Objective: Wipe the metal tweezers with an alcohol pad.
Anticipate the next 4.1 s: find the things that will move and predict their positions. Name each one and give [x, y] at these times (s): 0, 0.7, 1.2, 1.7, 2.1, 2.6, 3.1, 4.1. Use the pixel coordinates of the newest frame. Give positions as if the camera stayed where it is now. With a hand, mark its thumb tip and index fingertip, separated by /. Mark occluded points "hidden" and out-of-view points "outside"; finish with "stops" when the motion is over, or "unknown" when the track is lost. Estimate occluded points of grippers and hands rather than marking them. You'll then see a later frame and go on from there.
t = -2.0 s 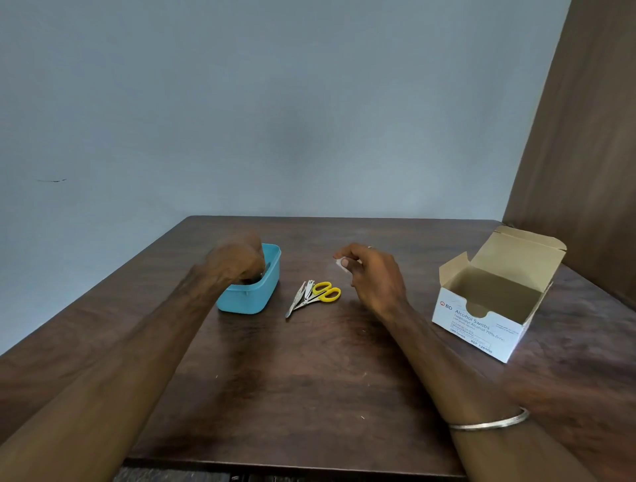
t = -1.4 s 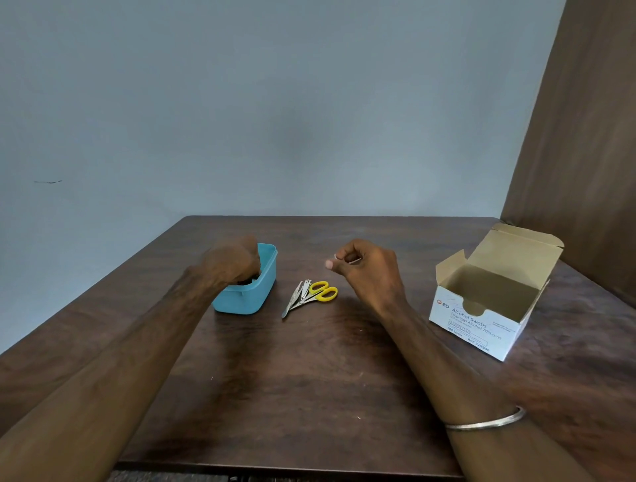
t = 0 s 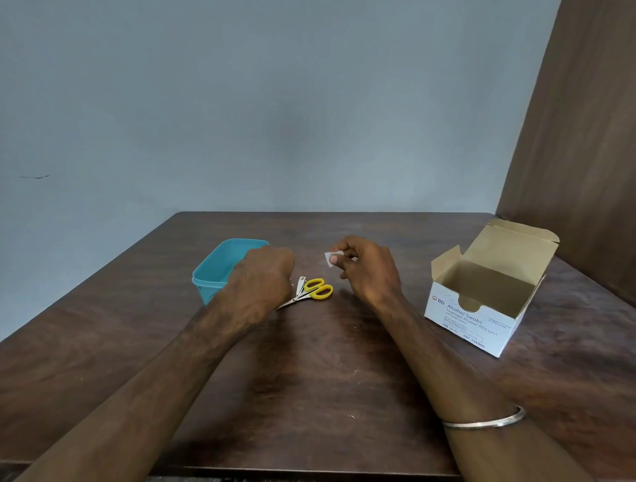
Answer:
white alcohol pad: [333, 258] [347, 238] [340, 245] [332, 254] [327, 258] [338, 248] [343, 245] [326, 261]
metal tweezers: hidden [328, 246] [329, 250] [325, 257] [323, 259] [329, 250] [332, 249] [333, 256]
left hand: [286, 283]/[281, 280] [316, 255]/[324, 246] [315, 253]/[321, 241] [313, 255]/[320, 241] [312, 253]/[323, 242] [315, 253]/[317, 246] [317, 257]/[320, 256] [313, 261]/[320, 257]
right hand: [330, 255]/[332, 255] [348, 239]/[347, 231] [341, 246]/[342, 228] [340, 253]/[334, 236] [328, 253]/[329, 252] [334, 253]/[347, 233] [340, 251]/[360, 231] [319, 269]/[348, 237]

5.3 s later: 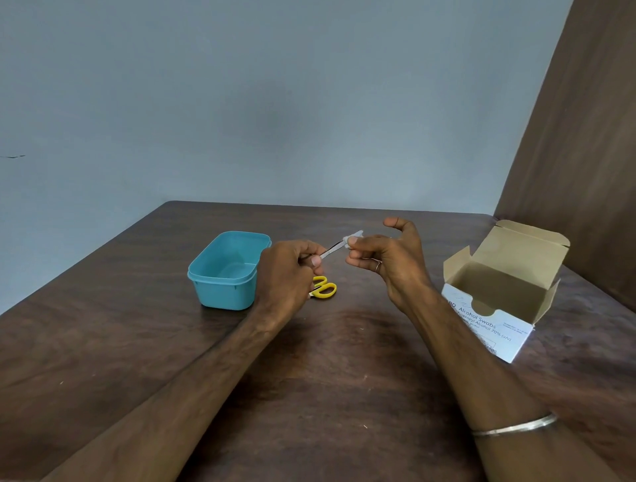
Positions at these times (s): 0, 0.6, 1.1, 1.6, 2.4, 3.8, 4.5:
white alcohol pad: [353, 238] [331, 255] [335, 244] [335, 246] [337, 243] [344, 236] [329, 243]
metal tweezers: [336, 247] [339, 245] [338, 237] [345, 234] [338, 235] [337, 247] [331, 232]
left hand: [312, 257]/[321, 249] [313, 257]/[324, 251] [322, 250]/[328, 250] [324, 251]/[331, 258] [331, 260]/[332, 239] [328, 272]/[332, 251] [329, 262]/[327, 248]
right hand: [350, 244]/[380, 222] [326, 259]/[355, 229] [327, 250]/[348, 224] [329, 251]/[321, 226] [329, 249]/[339, 247] [340, 242]/[343, 240] [333, 252]/[332, 242]

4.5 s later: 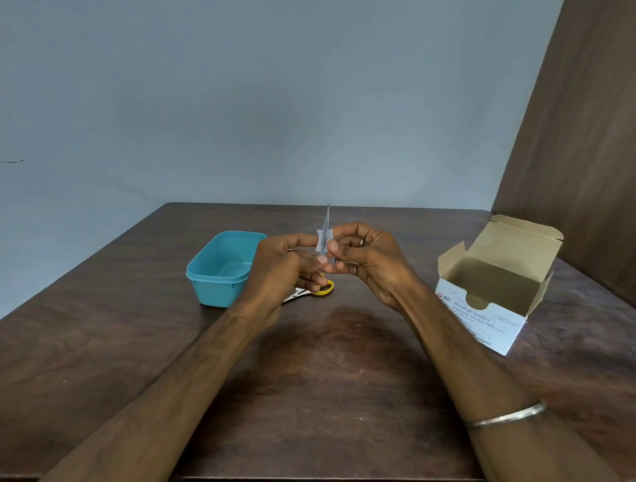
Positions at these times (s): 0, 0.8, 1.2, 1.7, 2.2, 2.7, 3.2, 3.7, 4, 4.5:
white alcohol pad: [324, 241] [326, 248] [337, 237] [345, 229] [347, 227] [348, 224] [336, 235] [333, 239] [330, 244] [318, 259]
metal tweezers: [326, 230] [331, 236] [331, 246] [333, 247] [337, 248] [331, 242] [329, 245] [334, 233] [332, 229] [309, 245]
left hand: [325, 260]/[323, 246] [318, 262]/[328, 248] [313, 267]/[326, 249] [310, 270]/[329, 253] [332, 264]/[334, 245] [320, 260]/[325, 251] [315, 261]/[327, 248] [314, 260]/[326, 244] [316, 260]/[332, 238] [310, 225]/[304, 231]
right hand: [328, 249]/[328, 239] [324, 250]/[332, 247] [335, 238]/[348, 239] [343, 232]/[356, 232] [347, 226]/[357, 229] [348, 225]/[357, 225] [332, 239]/[343, 239] [329, 243]/[342, 243] [324, 244]/[328, 242] [316, 267]/[311, 254]

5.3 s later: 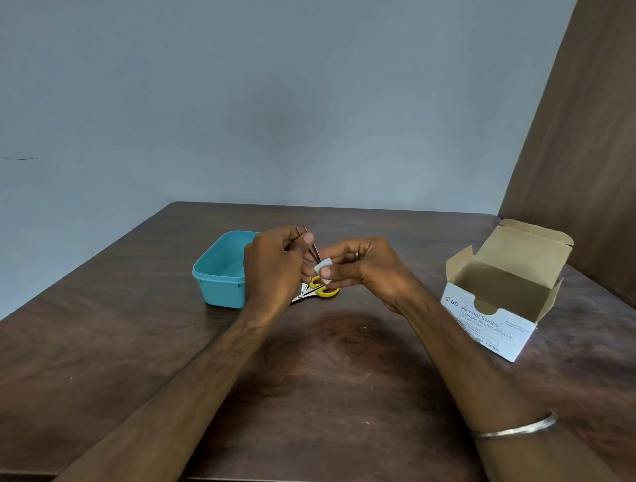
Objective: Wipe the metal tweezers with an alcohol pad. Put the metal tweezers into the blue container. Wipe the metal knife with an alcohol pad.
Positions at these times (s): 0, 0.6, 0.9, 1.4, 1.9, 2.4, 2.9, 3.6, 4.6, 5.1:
white alcohol pad: [324, 269] [328, 263] [329, 267] [328, 265] [331, 260] [347, 258] stops
metal tweezers: [314, 250] [319, 245] [317, 243] [317, 246] [315, 246] [315, 238] [310, 225] hidden hidden hidden
left hand: [306, 231]/[311, 245] [310, 233]/[320, 229] [309, 230]/[318, 226] [318, 233]/[314, 230] [309, 228]/[303, 213] [315, 225]/[309, 204] [313, 210]/[302, 200] [254, 254]/[246, 251] [317, 261]/[306, 268] [314, 270]/[311, 264]
right hand: [323, 275]/[319, 258] [328, 269]/[324, 259] [328, 273]/[324, 257] [326, 268]/[326, 256] [330, 262]/[328, 251] [346, 254]/[341, 251] stops

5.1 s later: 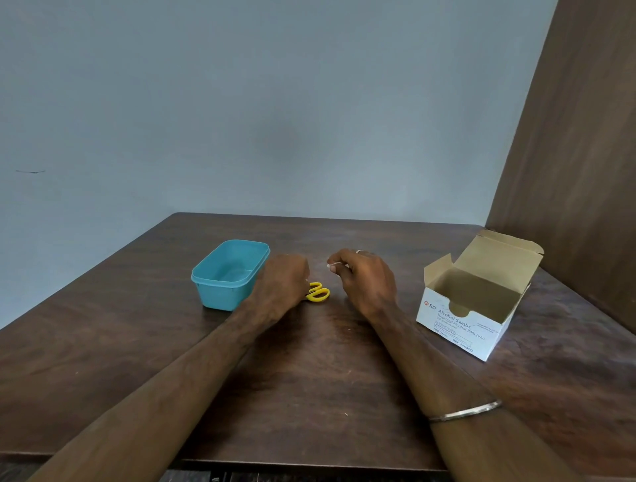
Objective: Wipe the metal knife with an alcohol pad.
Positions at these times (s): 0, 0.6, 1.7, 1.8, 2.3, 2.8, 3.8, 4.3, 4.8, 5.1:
white alcohol pad: [334, 266] [334, 251] [321, 263] [321, 263] [320, 265] [328, 261] [346, 239] [332, 256] [337, 244] [334, 247]
metal nail clipper with fold-out knife: hidden [315, 255] [316, 254] [315, 254] [315, 254] [319, 255] [325, 252] [328, 263] stops
left hand: [305, 276]/[302, 271] [313, 247]/[313, 245] [310, 250]/[313, 248] [312, 250]/[313, 248] [311, 249]/[313, 247] [319, 256]/[320, 244] [322, 260]/[323, 244] [329, 264]/[331, 255] [326, 269]/[333, 263] [326, 268]/[331, 260]
right hand: [335, 263]/[330, 261] [334, 246]/[333, 244] [317, 261]/[312, 258] [317, 261]/[312, 258] [318, 266]/[313, 257] [326, 258]/[322, 259] [345, 236]/[340, 235] [327, 254]/[334, 249] [332, 243]/[331, 251] [330, 246]/[331, 248]

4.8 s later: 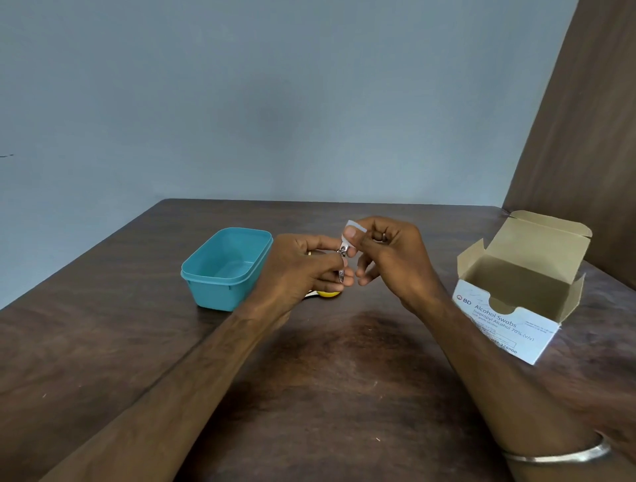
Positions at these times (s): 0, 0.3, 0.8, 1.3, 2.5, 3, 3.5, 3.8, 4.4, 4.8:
white alcohol pad: [353, 231] [349, 235] [354, 233] [340, 255] [338, 257] [335, 258] [340, 243] [338, 249] stops
metal nail clipper with fold-out knife: [343, 256] [341, 257] [341, 256] [334, 250] [332, 241] [329, 240] [334, 245] stops
left hand: [342, 260]/[349, 253] [341, 259]/[347, 249] [345, 259]/[347, 241] [339, 263]/[338, 238] [333, 237]/[336, 230] [324, 240]/[325, 232] [329, 243]/[337, 233] [328, 242]/[335, 233] [329, 245]/[338, 234] [331, 247]/[336, 240]
right hand: [348, 229]/[346, 239] [346, 233]/[346, 235] [350, 233]/[348, 230] [335, 253]/[336, 252] [332, 253]/[333, 246] [330, 255]/[330, 247] [340, 236]/[328, 247] [338, 243]/[328, 246] [336, 240]/[327, 252] [333, 244]/[330, 248]

